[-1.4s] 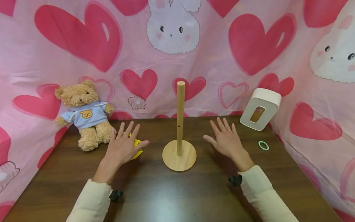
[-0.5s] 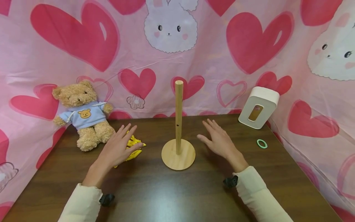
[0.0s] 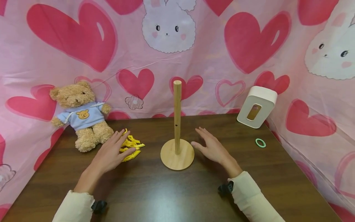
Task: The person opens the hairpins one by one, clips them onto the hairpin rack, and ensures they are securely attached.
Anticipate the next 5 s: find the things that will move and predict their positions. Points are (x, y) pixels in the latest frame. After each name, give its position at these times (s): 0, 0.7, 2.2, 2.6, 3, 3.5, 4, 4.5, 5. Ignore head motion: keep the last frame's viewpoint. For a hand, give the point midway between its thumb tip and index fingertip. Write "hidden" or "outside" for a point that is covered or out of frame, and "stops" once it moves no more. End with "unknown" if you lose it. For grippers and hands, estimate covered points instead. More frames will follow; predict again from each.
left hand: (131, 141) (124, 146) (113, 160) (111, 163) (114, 163) (114, 164) (117, 164) (118, 165) (119, 159)
right hand: (194, 137) (187, 146) (188, 151) stops

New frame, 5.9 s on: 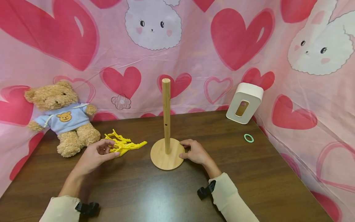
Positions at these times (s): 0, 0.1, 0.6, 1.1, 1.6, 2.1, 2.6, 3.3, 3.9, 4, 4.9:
yellow hair clip: (130, 147) (131, 145) (134, 143) (137, 142) (140, 141) (147, 139) (158, 138) (166, 136) stops
left hand: (115, 150) (117, 148) (119, 146) (123, 144) (128, 145) (135, 142) (146, 140) (153, 140) (152, 138) (151, 137) (150, 134)

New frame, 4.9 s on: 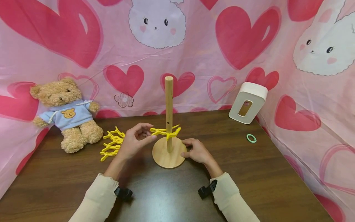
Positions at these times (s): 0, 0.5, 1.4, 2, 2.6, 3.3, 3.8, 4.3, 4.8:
left hand: (153, 132) (146, 133) (131, 137) (115, 139) (103, 142) (100, 146) (105, 151) (106, 156) (105, 159)

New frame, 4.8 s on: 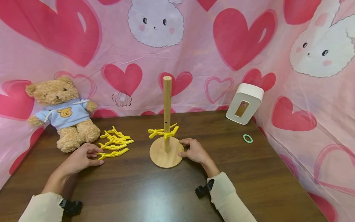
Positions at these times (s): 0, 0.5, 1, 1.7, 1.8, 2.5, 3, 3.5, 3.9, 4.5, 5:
yellow hair clip: (113, 154) (116, 149) (121, 144) (123, 136) (122, 135) (132, 133) (143, 133) (155, 132) (164, 132) stops
left hand: (102, 159) (103, 153) (106, 146) (108, 139) (108, 137) (120, 133) (131, 132) (142, 132) (150, 134) (154, 134) (153, 132)

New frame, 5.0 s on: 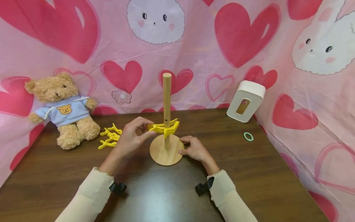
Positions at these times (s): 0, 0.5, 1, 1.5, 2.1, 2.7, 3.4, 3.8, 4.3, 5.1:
yellow hair clip: (110, 144) (110, 144) (110, 144) (110, 144) (110, 144) (110, 144) (110, 144) (110, 144) (116, 144) (119, 143)
left hand: (153, 130) (152, 128) (146, 127) (134, 128) (120, 132) (111, 137) (105, 141) (105, 143) stops

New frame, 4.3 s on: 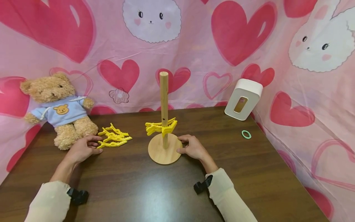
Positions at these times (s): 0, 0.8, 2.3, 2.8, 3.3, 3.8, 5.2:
yellow hair clip: (112, 144) (115, 143) (127, 131) (135, 123) (140, 121) (157, 124) (162, 123)
left hand: (101, 146) (103, 145) (110, 128) (115, 124) (122, 120) (139, 123) (149, 124)

